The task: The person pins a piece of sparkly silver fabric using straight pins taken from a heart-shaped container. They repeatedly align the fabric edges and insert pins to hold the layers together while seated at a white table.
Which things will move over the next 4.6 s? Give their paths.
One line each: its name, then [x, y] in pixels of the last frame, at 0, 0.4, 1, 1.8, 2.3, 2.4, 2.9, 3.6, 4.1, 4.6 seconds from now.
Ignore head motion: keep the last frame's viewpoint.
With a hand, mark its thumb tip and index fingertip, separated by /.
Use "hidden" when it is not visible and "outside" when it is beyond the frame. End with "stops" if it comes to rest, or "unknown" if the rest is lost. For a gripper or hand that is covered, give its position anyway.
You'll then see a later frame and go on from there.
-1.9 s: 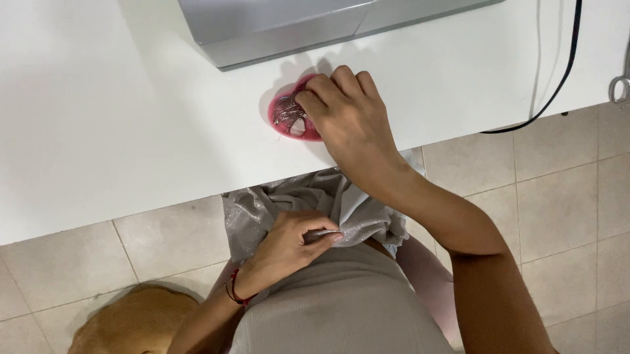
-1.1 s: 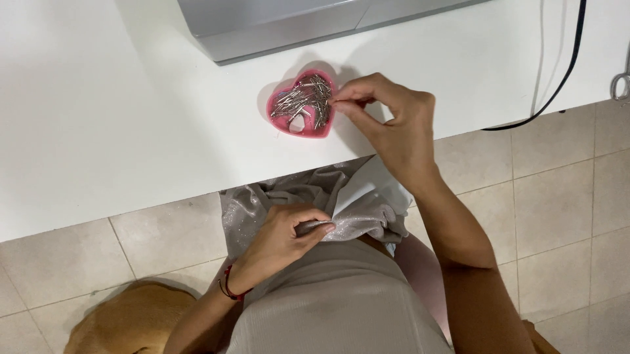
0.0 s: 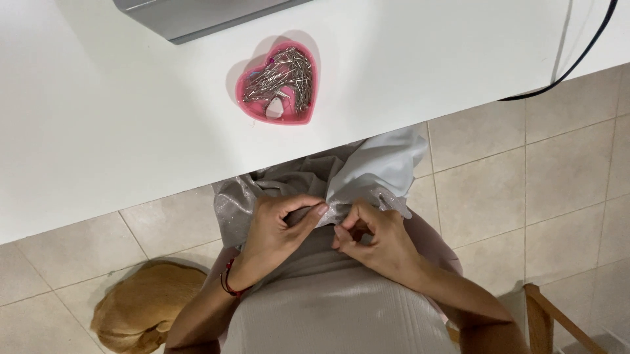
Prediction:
left hand: [321, 207]/[331, 211] [323, 213]/[336, 212] [321, 207]/[333, 206] [322, 222]/[317, 214] [317, 220]/[321, 209] [312, 220]/[318, 209] [321, 228]/[314, 206] [325, 240]/[330, 242] [308, 282]/[294, 277] [305, 276]/[289, 275]
right hand: [337, 232]/[344, 232] [334, 226]/[343, 226] [327, 227]/[331, 226] [326, 228]/[335, 231] [327, 228]/[331, 224] [344, 225]/[351, 222] [336, 228]/[333, 222] [344, 242]/[345, 226] [398, 164]/[394, 159] [405, 191]/[406, 194]

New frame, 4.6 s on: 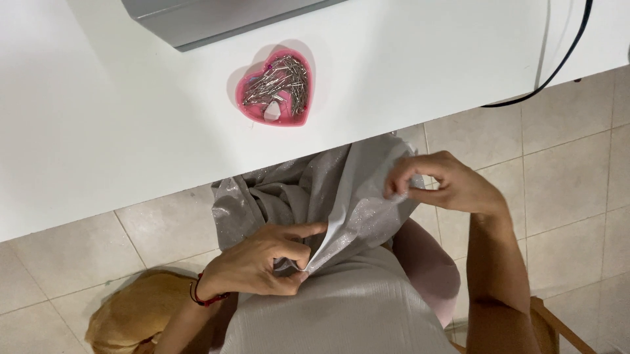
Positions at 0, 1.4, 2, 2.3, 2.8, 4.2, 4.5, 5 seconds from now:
sparkly silver fabric: [325, 197] [319, 197] [321, 194] [317, 192] [314, 195] [309, 197] [309, 193] [326, 204]
left hand: [301, 277]/[286, 276] [256, 275]/[241, 269] [264, 226]/[254, 234] [267, 227]/[261, 237] [264, 228]/[259, 237] [268, 231]/[277, 236] [292, 213]/[297, 211] [335, 185]/[338, 178]
right hand: [398, 194]/[399, 197] [362, 215]/[360, 203] [360, 215]/[359, 188] [362, 212]/[356, 181] [368, 206]/[361, 177] [358, 199]/[347, 172] [367, 195]/[360, 170] [354, 202]/[352, 184]

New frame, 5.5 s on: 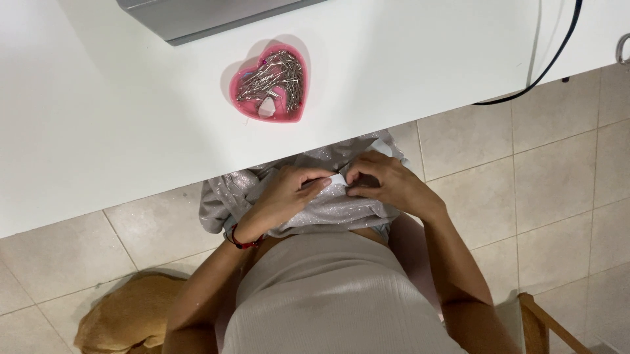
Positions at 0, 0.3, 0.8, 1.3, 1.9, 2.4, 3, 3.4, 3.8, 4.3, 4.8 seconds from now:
sparkly silver fabric: [320, 200] [319, 200] [324, 204] [326, 206] [326, 205] [323, 171] [329, 174] [327, 173] stops
left hand: [329, 179]/[336, 173] [328, 178]/[334, 173] [334, 189]/[339, 181] [335, 192]/[344, 184] [333, 193]/[347, 187] [341, 194]/[350, 195] [329, 193]/[339, 194] [326, 190]/[337, 191] [324, 191]/[336, 193] [322, 185]/[330, 184] [322, 185]/[330, 183]
right hand: [349, 197]/[350, 184] [357, 191]/[357, 185] [353, 188]/[350, 175] [349, 186]/[346, 176] [348, 193]/[350, 182] [368, 186]/[367, 180] [392, 167]/[390, 161] [392, 166]/[390, 160] [390, 167]/[389, 160] [390, 165]/[387, 145] [387, 179]/[379, 165]

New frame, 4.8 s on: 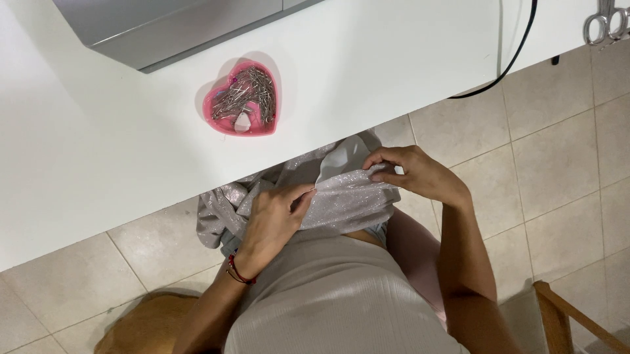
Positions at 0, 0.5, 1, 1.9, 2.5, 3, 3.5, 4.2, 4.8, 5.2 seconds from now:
left hand: [310, 193]/[317, 190] [310, 199]/[326, 195] [318, 199]/[335, 195] [320, 200]/[343, 190] [316, 198]/[328, 194] [325, 213]/[333, 209] [318, 207]/[329, 202] [327, 213]/[340, 207] stops
right hand: [372, 181]/[364, 168] [385, 199]/[377, 205] [384, 217]/[391, 216] [360, 198]/[348, 187] [339, 194]/[340, 193] [347, 215]/[352, 210] [390, 183]/[383, 164] [326, 211]/[317, 200] [376, 166]/[371, 161] [378, 166]/[372, 161]

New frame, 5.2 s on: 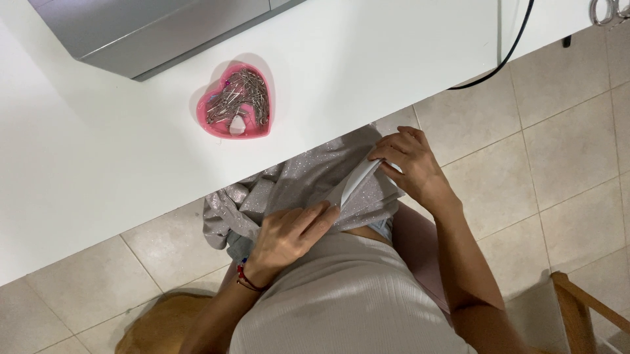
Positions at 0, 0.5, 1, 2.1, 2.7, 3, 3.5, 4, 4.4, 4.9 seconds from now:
sparkly silver fabric: [307, 185] [303, 185] [302, 195] [297, 190] [291, 194] [289, 193] [289, 193] [282, 193] [291, 197] [293, 194]
straight metal pin: hidden hidden hidden hidden hidden hidden [215, 108] [285, 212] [298, 213] [301, 210]
left hand: [325, 212]/[340, 208] [325, 207]/[338, 204] [289, 225]/[283, 214] [288, 211]/[295, 206] [286, 208]/[293, 206] [286, 208]/[293, 208] [286, 210]/[293, 209] [284, 208]/[291, 205] [281, 207]/[288, 204] [285, 215]/[293, 210]
right hand: [378, 163]/[371, 158] [330, 220]/[322, 192] [345, 192]/[340, 185] [331, 189]/[317, 179] [238, 105]/[237, 106] [244, 106]/[239, 106] [244, 109]/[215, 104] [290, 215]/[288, 211] [305, 217]/[308, 215] [305, 215]/[309, 212]

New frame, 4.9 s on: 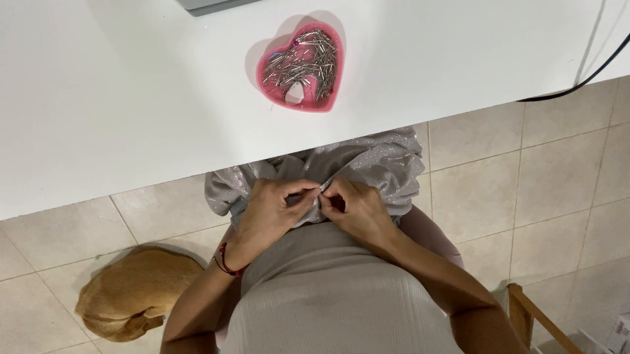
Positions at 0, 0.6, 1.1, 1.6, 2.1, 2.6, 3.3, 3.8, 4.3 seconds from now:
left hand: [313, 196]/[323, 192] [314, 189]/[320, 180] [315, 203]/[318, 183] [329, 201]/[325, 193] [326, 207]/[332, 204] [329, 210]/[333, 208] [327, 211]/[337, 202] [332, 204]/[340, 201] [329, 197]/[330, 193]
right hand: [324, 197]/[330, 196] [320, 200]/[323, 198] [331, 202]/[336, 185] [337, 190]/[332, 188] [340, 197]/[349, 199] [342, 205]/[337, 191] [339, 199]/[328, 186] [341, 197]/[339, 197] [321, 72]/[324, 76]

